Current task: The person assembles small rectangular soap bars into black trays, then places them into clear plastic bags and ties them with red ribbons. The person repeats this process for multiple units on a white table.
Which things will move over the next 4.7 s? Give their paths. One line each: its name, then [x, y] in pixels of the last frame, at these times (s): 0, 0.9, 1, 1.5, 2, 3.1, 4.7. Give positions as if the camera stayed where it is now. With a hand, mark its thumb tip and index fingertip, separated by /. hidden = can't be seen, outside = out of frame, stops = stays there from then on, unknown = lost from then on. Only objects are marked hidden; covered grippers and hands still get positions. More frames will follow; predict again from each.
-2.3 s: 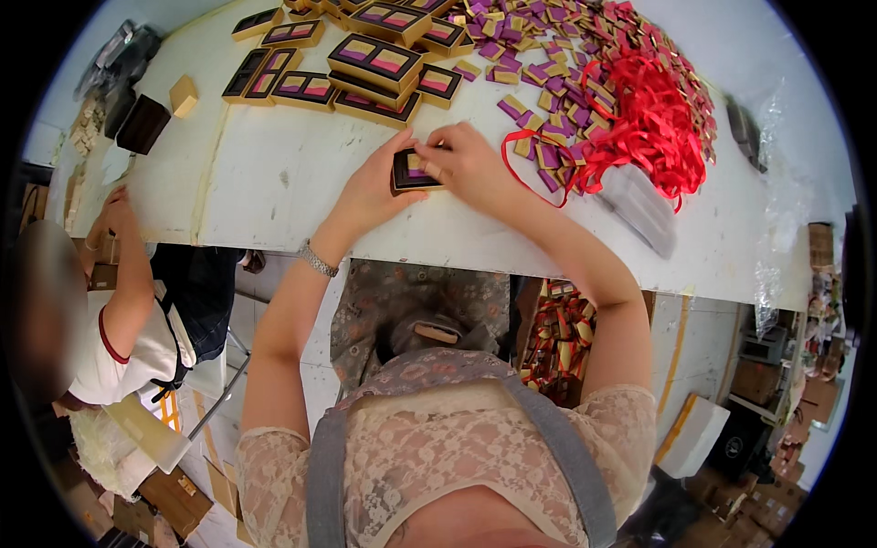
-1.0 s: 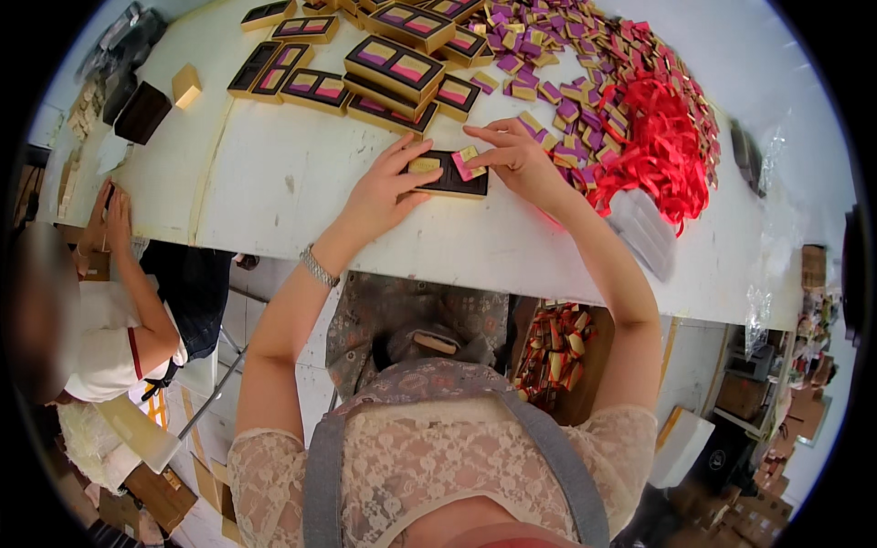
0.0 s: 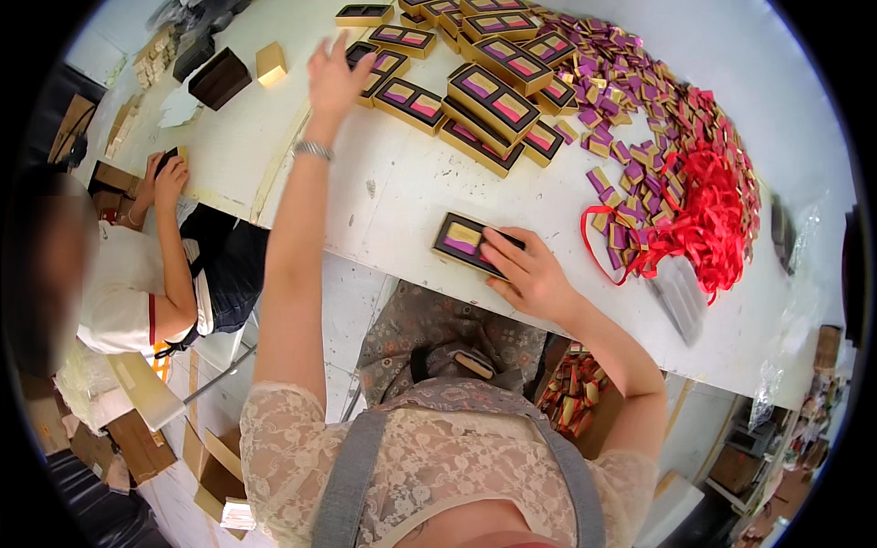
black and gold soap tray: [480, 247] [456, 116] stops
black and gold soap tray: [355, 59] [526, 224] [530, 234] [527, 230] [531, 221] [524, 222] [461, 161]
black and gold soap tray: hidden hidden hidden [349, 57] [349, 57] [349, 57] [536, 250]
purple and gold soap bar: [462, 238] [440, 103] stops
pink and gold soap bar: [496, 253] [472, 122] stops
purple and gold soap bar: hidden [581, 156] [530, 210] [510, 224] [512, 219] [511, 220] [445, 152]
pink and gold soap bar: hidden hidden hidden hidden hidden [537, 214] [477, 169]
purple and gold soap bar: hidden hidden hidden [565, 173] [565, 173] [565, 173] [529, 238]
left hand: [367, 58]/[359, 46] [498, 246]/[515, 176] [501, 247]/[514, 169] [503, 251]/[516, 180] [497, 247]/[519, 207] [504, 240]/[523, 203] [506, 266]/[519, 194]
right hand: [494, 275]/[490, 244] [582, 160]/[575, 151] [553, 191]/[535, 187] [517, 253]/[514, 229] [665, 99]/[668, 94] [540, 228]/[540, 207] [526, 243]/[521, 224]

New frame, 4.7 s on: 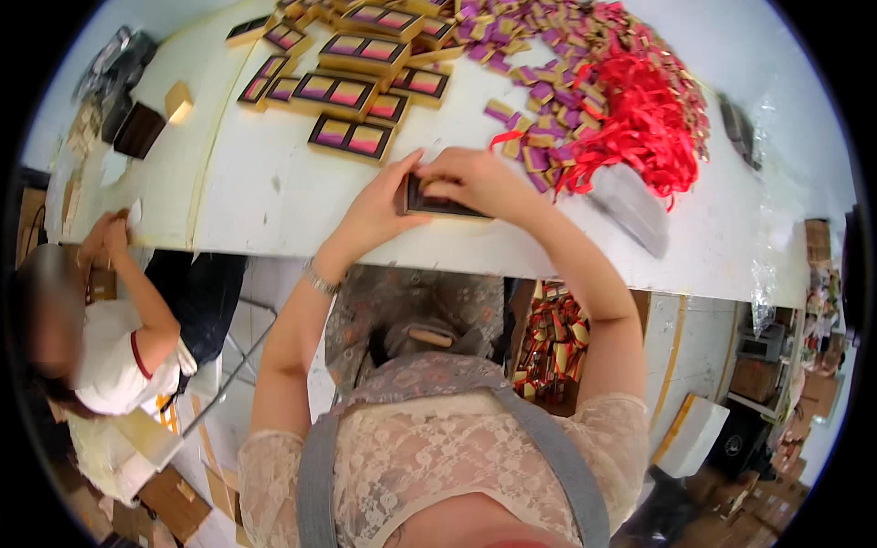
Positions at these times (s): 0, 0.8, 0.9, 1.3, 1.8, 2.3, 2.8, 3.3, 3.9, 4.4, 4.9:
black and gold soap tray: [445, 196] [439, 177] [439, 173] [440, 169] [439, 171] [423, 183] [364, 236] [328, 173] [319, 149] stops
black and gold soap tray: [249, 29] [249, 29] [249, 29] [249, 29] [249, 29] [249, 29] [249, 29] [253, 35] [345, 227] [405, 195] [409, 199]
purple and gold soap bar: [433, 186] [419, 182] [418, 177] [422, 173] [422, 175] [410, 185] [344, 236] [313, 166] [304, 142] stops
pink and gold soap bar: hidden hidden hidden hidden [550, 63] [443, 175] [374, 238] [338, 175] [331, 156] stops
purple and gold soap bar: hidden hidden hidden hidden hidden hidden hidden hidden hidden [403, 191] [385, 205]
left hand: [423, 221]/[415, 147] [415, 211]/[428, 175] [415, 210]/[428, 174] [422, 204]/[432, 166] [422, 204]/[433, 167] [411, 211]/[414, 176] [276, 148]/[277, 129] [255, 48]/[262, 23] [329, 247]/[333, 196] [397, 222]/[378, 154] [392, 228]/[410, 196]
right hand: [432, 192]/[423, 175] [567, 46]/[568, 47] [565, 48]/[569, 48] [565, 48]/[573, 50] [540, 61]/[554, 63] [456, 197]/[445, 164] [400, 262]/[376, 223] [355, 212]/[349, 168] [366, 165]/[355, 151] [418, 194]/[408, 183] [526, 41]/[525, 38]

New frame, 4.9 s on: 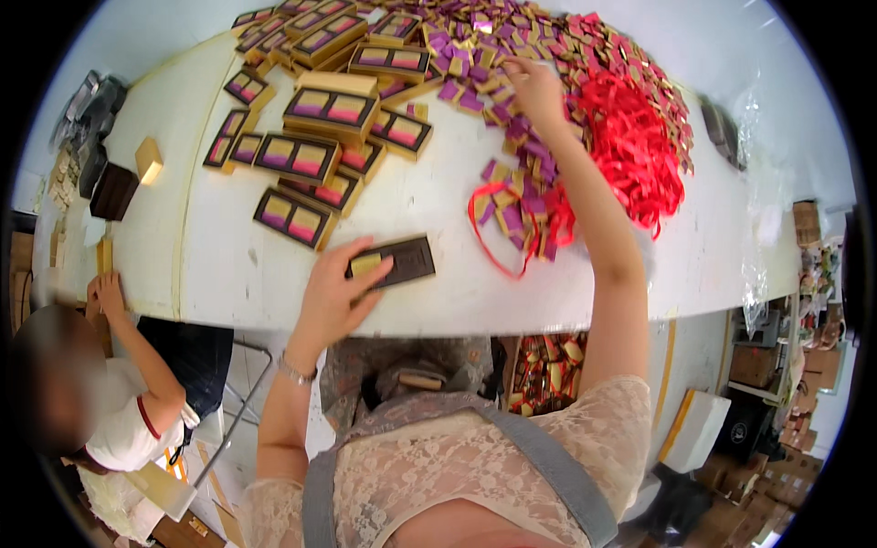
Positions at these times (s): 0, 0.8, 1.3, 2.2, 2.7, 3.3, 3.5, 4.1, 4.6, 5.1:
black and gold soap tray: [391, 263] [393, 262] [388, 267] [294, 253] [273, 190] stops
black and gold soap tray: [148, 160] [148, 160] [148, 160] [150, 163] [310, 306] [382, 253] [390, 262] [387, 269] [394, 261] [386, 266]
purple and gold soap bar: [367, 266] [371, 267] [368, 273] [272, 251] [257, 182] stops
pink and gold soap bar: hidden [553, 99] [405, 260] [307, 257] [282, 197] stops
purple and gold soap bar: hidden hidden hidden hidden hidden [514, 141] [433, 177] [367, 265] stops
left hand: [375, 294]/[390, 264] [380, 292]/[392, 257] [380, 292]/[382, 251] [163, 173]/[151, 171] [252, 285]/[275, 279] [374, 281]/[354, 236] [372, 286]/[359, 241] [377, 292]/[344, 229] [377, 290]/[376, 244] [368, 298]/[371, 254]
right hand: [505, 75]/[504, 70] [553, 96]/[551, 90] [421, 255]/[402, 238] [335, 284]/[314, 256] [519, 141]/[527, 132] [521, 140]/[506, 129] [453, 174]/[435, 157] [380, 272]/[357, 252] [391, 294]/[388, 277] [566, 56]/[567, 51]

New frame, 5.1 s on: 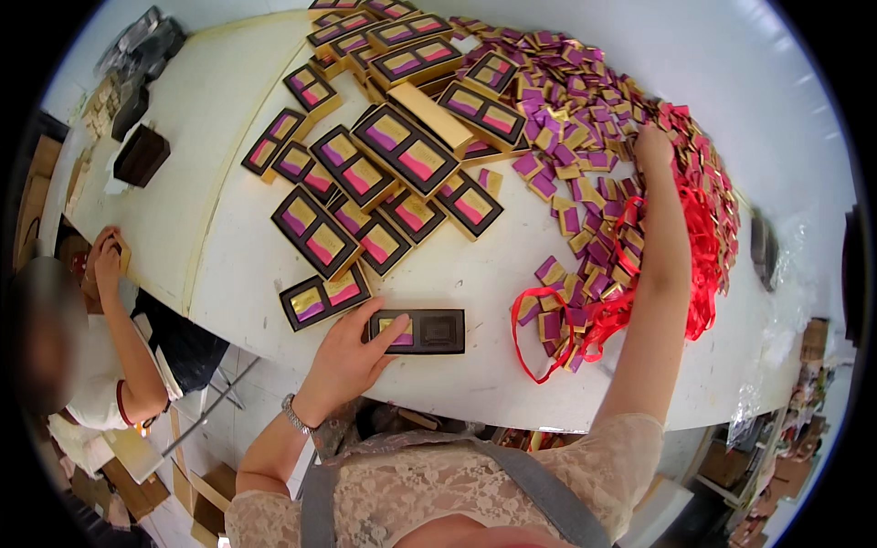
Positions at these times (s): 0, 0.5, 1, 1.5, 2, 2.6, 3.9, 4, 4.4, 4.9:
black and gold soap tray: [417, 332] [417, 324] [416, 327] [393, 287] [360, 292] [360, 292] [360, 292] [360, 292] [374, 298] [412, 232]
purple and gold soap bar: [396, 332] [403, 317] [399, 320] [371, 314] [340, 308] [340, 308] [340, 308] [340, 308] hidden hidden
pink and gold soap bar: hidden [447, 298] [434, 320] [404, 276] [378, 280] [378, 280] [378, 280] [378, 280] hidden hidden
stack of clear plastic sleeves: [638, 364] [638, 364] [638, 364] [634, 346] [587, 390] [447, 385] stops
red ribbon loop: [540, 334] [540, 334] [540, 334] [540, 334] [540, 334] [540, 334] [422, 270] [476, 260] [601, 329] hidden
purple and gold soap bar: hidden hidden hidden hidden hidden [351, 358] [393, 341] [375, 337] [386, 273] [428, 255]
left hand: [390, 356]/[405, 318] [401, 335]/[410, 304] [396, 331]/[407, 300] [372, 300]/[392, 283] [496, 446]/[522, 429] [422, 381]/[407, 346] [385, 343]/[390, 331] [379, 340]/[388, 330] [392, 268]/[389, 259] [465, 229]/[459, 216]
right hand: [642, 134]/[643, 129] [452, 306]/[456, 289] [428, 339]/[443, 316] [639, 344]/[667, 334] [598, 375]/[620, 385] [530, 339]/[561, 314] [467, 251]/[461, 236] [529, 253]/[524, 236] [592, 334]/[602, 310] [530, 283]/[566, 246]

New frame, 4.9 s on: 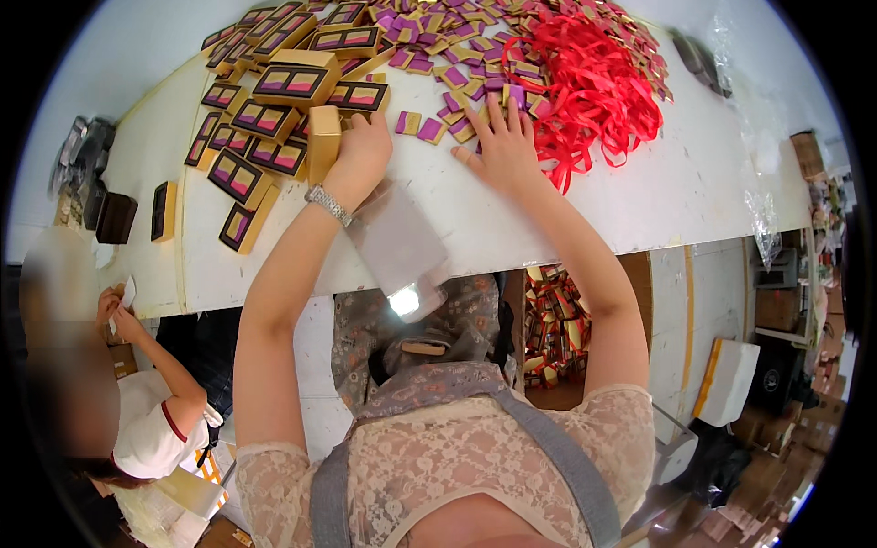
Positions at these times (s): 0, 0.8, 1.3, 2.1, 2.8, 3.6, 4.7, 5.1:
black and gold soap tray: [323, 141] [318, 174] stops
bunch of red ribbons: [593, 89] [600, 73] [607, 79] [625, 126] [645, 144] [647, 136] [525, 97] [525, 97]
purple and gold soap bar: [336, 145] [381, 106] [339, 114] [414, 132] hidden hidden hidden hidden
left hand: [381, 135]/[372, 127] [389, 112]/[378, 99] [354, 112]/[336, 99] [427, 155]/[432, 110] [469, 73]/[469, 35] [455, 147]/[467, 92] [331, 216]/[305, 192] [327, 245]/[333, 216]
right hand: [455, 149]/[471, 106] [650, 97]/[645, 90] [553, 52]/[583, 40] [644, 141]/[660, 111] [476, 61]/[492, 29] [688, 120]/[684, 118] [405, 213]/[424, 199] [396, 289]/[390, 274]

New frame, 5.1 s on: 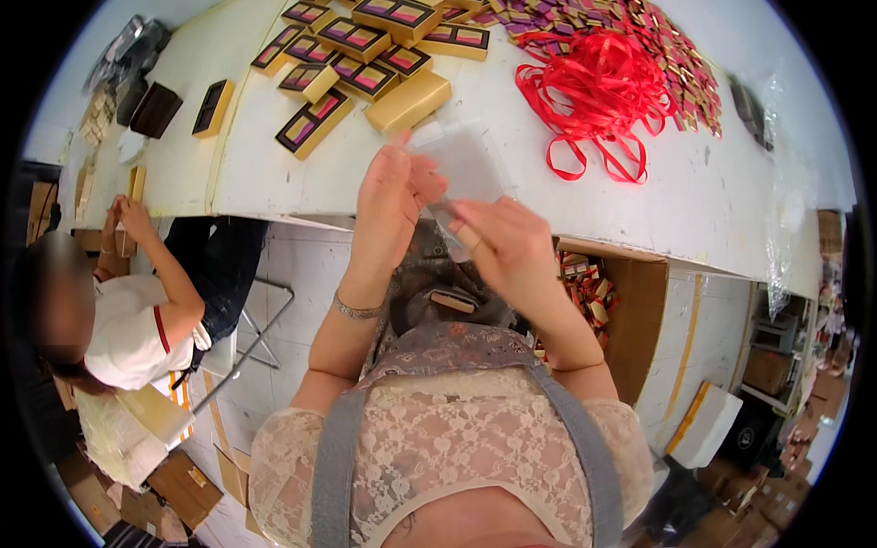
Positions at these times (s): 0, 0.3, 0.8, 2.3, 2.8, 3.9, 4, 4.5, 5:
black and gold soap tray: [408, 103] [408, 103] [408, 103] [408, 103] [380, 83] [565, 157] [568, 156] [484, 237] [480, 223]
purple and gold soap bar: hidden hidden hidden hidden hidden [553, 165] [542, 172] [465, 226] [464, 189]
pink and gold soap bar: hidden hidden hidden hidden hidden [577, 144] [581, 144] [511, 247] [488, 239]
clear plastic sleeve: [447, 212] [434, 228] [381, 271] [415, 289] [312, 258] [344, 159] [355, 155] [374, 133] [484, 239]
left hand: [401, 160]/[407, 138] [370, 189]/[382, 160] [351, 234]/[338, 172] [409, 279]/[393, 246] [266, 238]/[268, 193] [294, 131]/[335, 107] [302, 130]/[343, 110] [311, 125]/[353, 98] [402, 182]/[447, 161]
right hand: [465, 215]/[463, 199] [443, 256]/[442, 221] [383, 298]/[387, 234] [429, 271]/[420, 253] [392, 97]/[380, 68] [570, 154]/[577, 134] [534, 170]/[557, 147] [494, 267]/[501, 246] [488, 286]/[536, 161]

